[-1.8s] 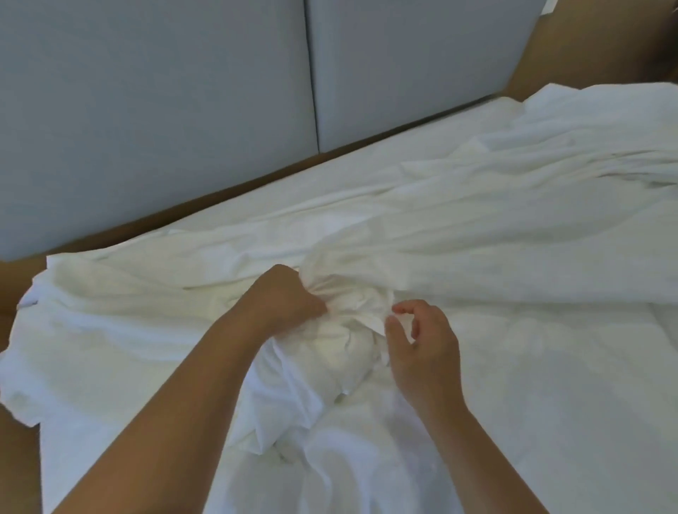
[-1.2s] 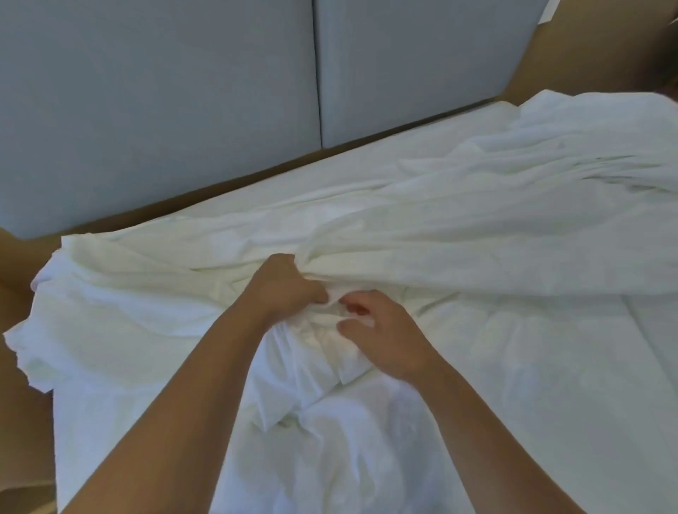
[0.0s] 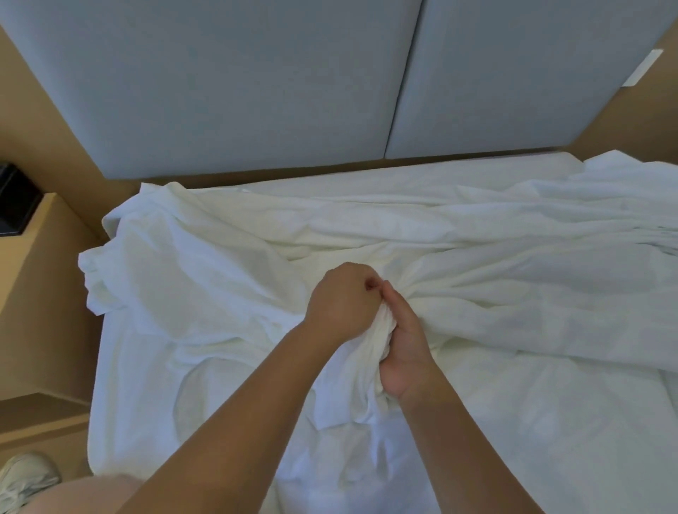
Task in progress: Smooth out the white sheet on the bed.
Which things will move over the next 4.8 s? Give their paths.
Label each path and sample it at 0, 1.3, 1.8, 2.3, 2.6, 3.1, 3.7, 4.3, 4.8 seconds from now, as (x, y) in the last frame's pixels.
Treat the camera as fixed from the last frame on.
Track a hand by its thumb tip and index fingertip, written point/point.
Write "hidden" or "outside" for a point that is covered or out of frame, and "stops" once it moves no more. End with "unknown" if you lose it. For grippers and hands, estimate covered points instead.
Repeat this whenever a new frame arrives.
white bed sheet: (397, 276) (398, 285) (366, 277) (368, 286) (355, 286) (346, 292) (340, 292) (344, 290) (358, 285)
left hand: (376, 283)/(383, 293) (409, 238)/(402, 258) (334, 275)/(302, 275) (358, 298)/(360, 322) (294, 271)/(263, 270) (321, 291)/(310, 300) (321, 304)/(322, 324) (307, 273)/(290, 304) (384, 247)/(374, 282)
right hand: (376, 282)/(348, 285) (388, 281)/(347, 281) (346, 271)/(314, 274) (358, 308)/(335, 300) (350, 268)/(308, 274) (340, 287)/(307, 291) (328, 294)/(307, 293) (350, 290)/(308, 285) (355, 291)/(328, 277)

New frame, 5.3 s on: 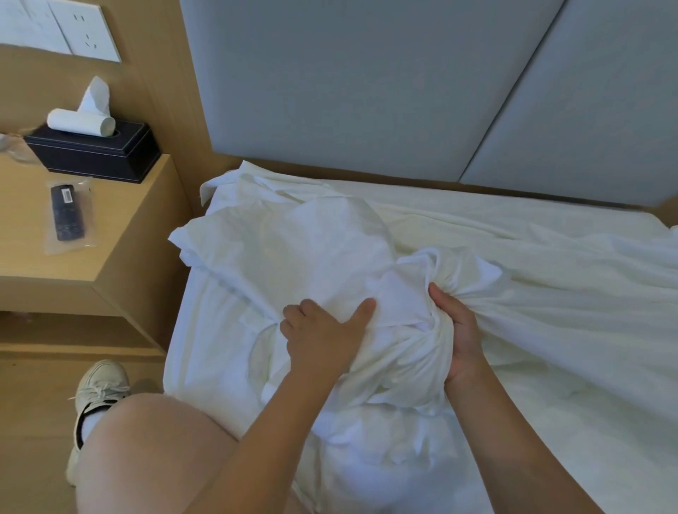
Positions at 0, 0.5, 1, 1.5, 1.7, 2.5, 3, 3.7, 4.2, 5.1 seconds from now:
white bed sheet: (424, 297) (423, 293) (419, 295) (435, 283) (425, 285) (426, 286) (431, 291) (434, 293) (442, 295) (433, 300)
left hand: (369, 300)/(313, 302) (388, 308)/(383, 301) (366, 265)/(352, 291) (444, 284)/(437, 312) (385, 282)/(364, 316) (407, 282)/(380, 297) (413, 281)/(380, 310) (404, 277)/(371, 285) (411, 284)/(410, 294) (401, 286)/(389, 315)
right hand: (423, 284)/(387, 284) (429, 276)/(395, 269) (428, 291)/(393, 278) (437, 286)/(416, 293) (407, 282)/(389, 280) (423, 282)/(398, 281) (419, 299)/(393, 289) (434, 297)/(397, 280) (420, 307)/(401, 293) (406, 313)/(379, 308)

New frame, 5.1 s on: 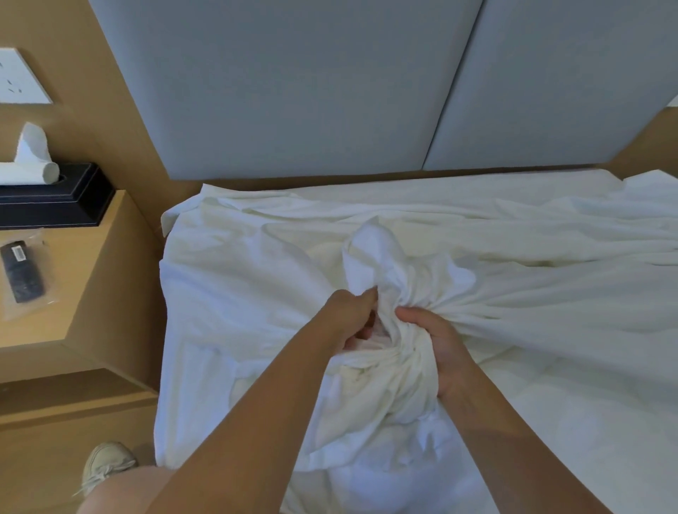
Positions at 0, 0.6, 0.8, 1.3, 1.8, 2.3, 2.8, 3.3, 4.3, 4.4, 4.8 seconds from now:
white bed sheet: (413, 297) (438, 299) (425, 302) (424, 298) (418, 287) (418, 295) (409, 291) (406, 297) (392, 294) (390, 298) (400, 296)
left hand: (381, 287)/(374, 318) (428, 312)/(420, 330) (384, 285)/(380, 307) (375, 295)/(379, 301) (383, 264)/(356, 277) (397, 262)/(387, 284) (399, 296)/(353, 278) (371, 275)/(351, 311) (382, 355)/(375, 353) (381, 349)/(367, 373) (375, 302)/(347, 328)
right hand: (388, 317)/(361, 316) (442, 297)/(405, 291) (416, 292)/(378, 284) (402, 314)/(373, 297) (405, 296)/(375, 280) (406, 313)/(381, 294) (405, 293)/(385, 295) (388, 308)/(370, 300) (387, 284)/(363, 277) (386, 292)/(365, 288) (385, 307)/(361, 305)

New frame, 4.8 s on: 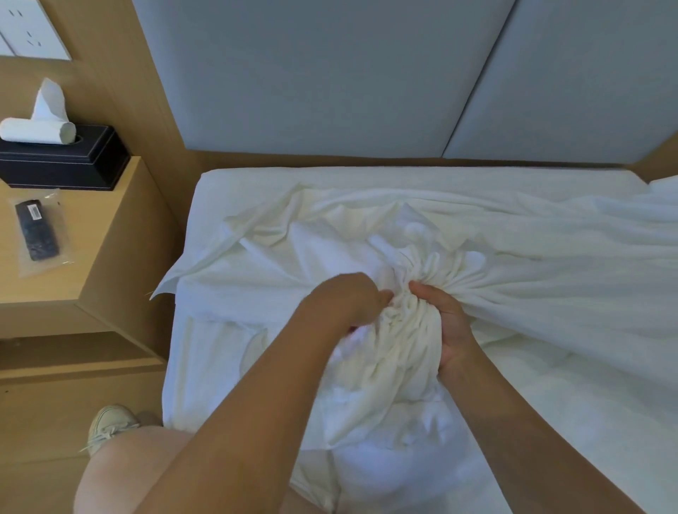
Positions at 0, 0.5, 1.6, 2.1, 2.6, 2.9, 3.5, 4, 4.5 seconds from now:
white bed sheet: (418, 281) (417, 280) (433, 298) (433, 277) (405, 289) (408, 292) (434, 288) (424, 286) (426, 295)
left hand: (391, 285)/(360, 309) (398, 259)/(380, 281) (464, 245)/(457, 259) (438, 301)/(427, 259) (328, 276)/(319, 295) (329, 363)/(317, 370) (416, 253)/(401, 273) (359, 275)/(336, 299) (388, 292)/(375, 320)
right hand: (404, 289)/(378, 287) (405, 280)/(388, 270) (410, 316)/(380, 305) (420, 288)/(395, 275) (402, 282)/(382, 275) (401, 287)/(392, 283) (413, 309)/(385, 295) (412, 298)/(385, 283) (404, 315)/(379, 299)

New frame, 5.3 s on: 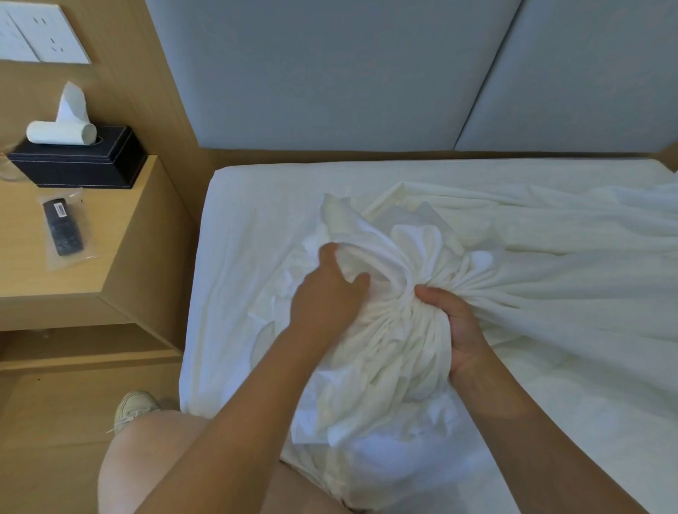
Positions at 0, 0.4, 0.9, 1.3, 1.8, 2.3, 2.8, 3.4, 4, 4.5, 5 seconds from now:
white bed sheet: (424, 286) (420, 288) (424, 291) (432, 292) (427, 292) (421, 294) (428, 291) (430, 296) (435, 286) (442, 285) (441, 291)
left hand: (371, 270)/(335, 239) (353, 256)/(351, 259) (324, 240)/(357, 272) (369, 240)/(405, 272) (387, 291)/(393, 294) (311, 277)/(311, 286) (373, 278)/(369, 284) (296, 299)/(295, 316) (397, 274)/(382, 281) (420, 243)/(409, 254) (390, 264)/(370, 298)
right hand: (411, 293)/(386, 278) (412, 299)/(390, 286) (412, 316)/(393, 299) (407, 317)/(390, 302) (402, 313)/(384, 301) (421, 313)/(393, 289) (407, 311)/(380, 298) (425, 301)/(410, 282) (418, 305)/(387, 286) (423, 307)/(395, 289) (419, 302)/(384, 279)

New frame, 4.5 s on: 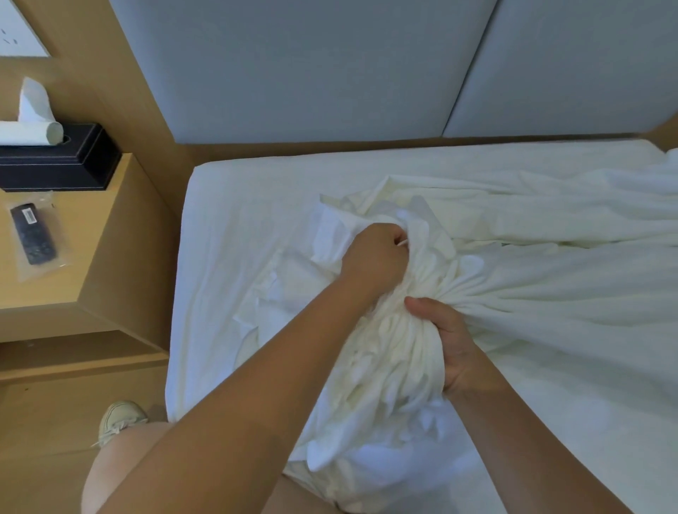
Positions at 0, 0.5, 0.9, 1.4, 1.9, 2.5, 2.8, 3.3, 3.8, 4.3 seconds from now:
white bed sheet: (429, 286) (429, 291) (419, 282) (403, 246) (462, 122) (425, 157) (413, 173) (416, 168) (425, 140) (423, 159)
left hand: (407, 240)/(395, 253) (376, 265)/(357, 300) (351, 212)/(336, 238) (324, 251)/(346, 219) (382, 139)/(440, 99) (370, 148)/(397, 164) (370, 188)/(378, 191) (355, 174)/(343, 172) (438, 139)/(405, 118) (395, 153)/(378, 168)
right hand: (409, 313)/(380, 293) (405, 307)/(369, 281) (406, 306)/(382, 288) (366, 260)/(365, 262) (447, 108)/(432, 117) (400, 147)/(389, 167) (388, 148)/(379, 164) (395, 139)/(388, 165) (403, 127)/(392, 151) (396, 137)/(385, 159)

